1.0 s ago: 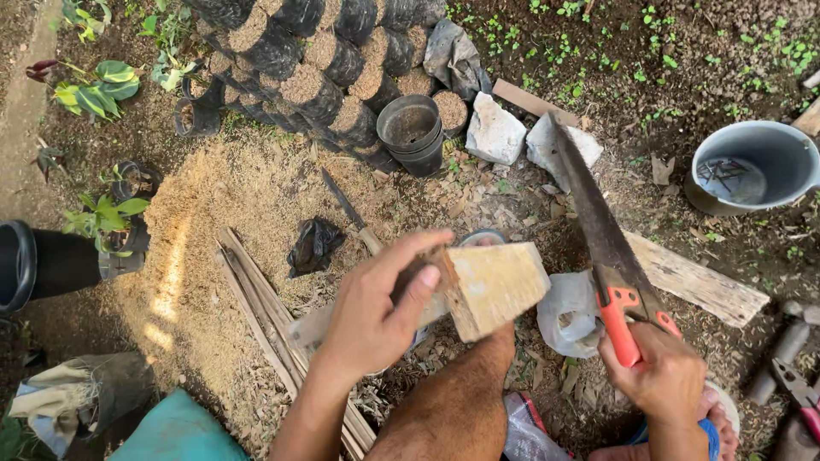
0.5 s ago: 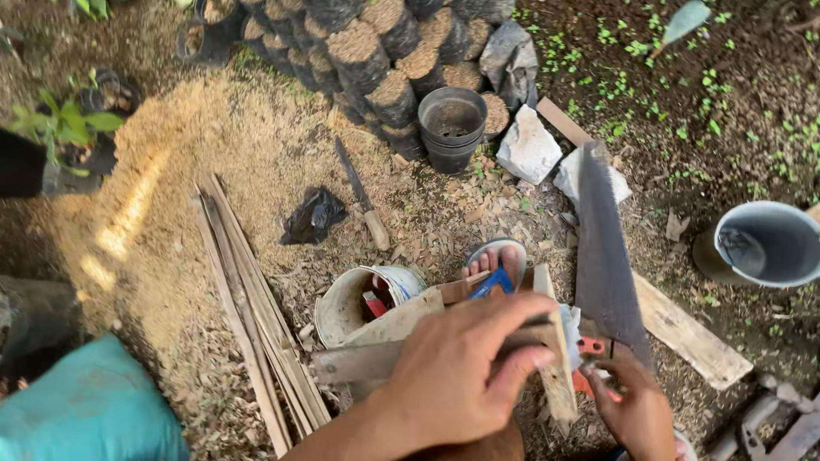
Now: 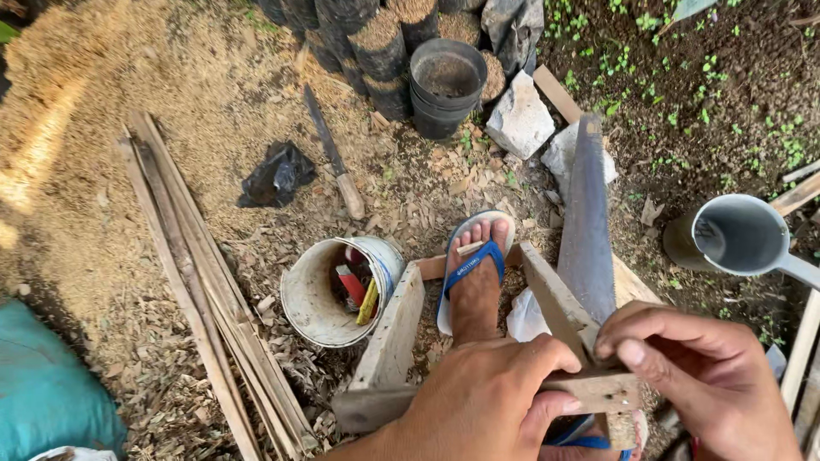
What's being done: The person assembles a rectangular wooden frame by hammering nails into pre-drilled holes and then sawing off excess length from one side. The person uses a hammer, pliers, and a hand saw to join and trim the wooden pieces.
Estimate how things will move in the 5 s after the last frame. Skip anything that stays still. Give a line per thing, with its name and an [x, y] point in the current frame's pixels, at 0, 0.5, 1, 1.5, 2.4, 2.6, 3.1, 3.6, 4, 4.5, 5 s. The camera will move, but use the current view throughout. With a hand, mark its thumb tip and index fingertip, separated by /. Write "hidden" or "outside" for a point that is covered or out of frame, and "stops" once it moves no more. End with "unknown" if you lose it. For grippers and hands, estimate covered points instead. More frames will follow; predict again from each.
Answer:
rectangular wooden frame: [512, 346] [534, 338] [538, 333] [531, 329] [476, 300] [475, 276] [557, 73] [749, 123] [727, 169] [641, 190] [554, 252]
left hand: [574, 410]/[567, 365] [575, 407]/[602, 365] [573, 405]/[609, 379] [587, 410]/[615, 353] [511, 291]/[531, 257] [428, 215]/[449, 189] [271, 45]/[259, 16] [423, 79]/[424, 115] [459, 117]/[452, 141] [456, 154]/[444, 159] [416, 132]/[432, 143]
right hand: [622, 350]/[614, 340] [655, 364]/[645, 360] [618, 349]/[619, 359] [674, 295]/[662, 274] [737, 387]/[698, 348] [710, 355]/[687, 328] [686, 315]/[712, 292] [800, 342]/[741, 270] [749, 274]/[737, 257] outside/[734, 217] [636, 310]/[684, 272]

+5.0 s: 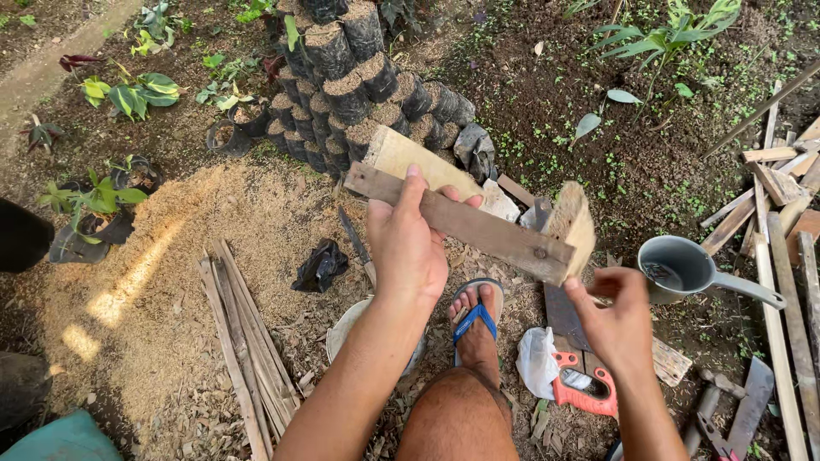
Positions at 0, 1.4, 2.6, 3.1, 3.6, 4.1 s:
rectangular wooden frame: [480, 218] [536, 223] [458, 315] [457, 344] [463, 350] [462, 351]
hand saw with orange handle: [565, 314] [565, 314] [565, 314] [565, 314] [570, 320] [620, 343]
left hand: [412, 171]/[420, 179] [590, 50]/[590, 10] [518, 243]/[519, 245] [515, 256]/[509, 262] [523, 255]/[518, 264] [525, 252]/[524, 262]
right hand: [567, 282]/[597, 262] [600, 211]/[646, 184] [510, 279]/[497, 276] [543, 342]/[534, 346] [582, 425]/[582, 400] [629, 420]/[638, 405]

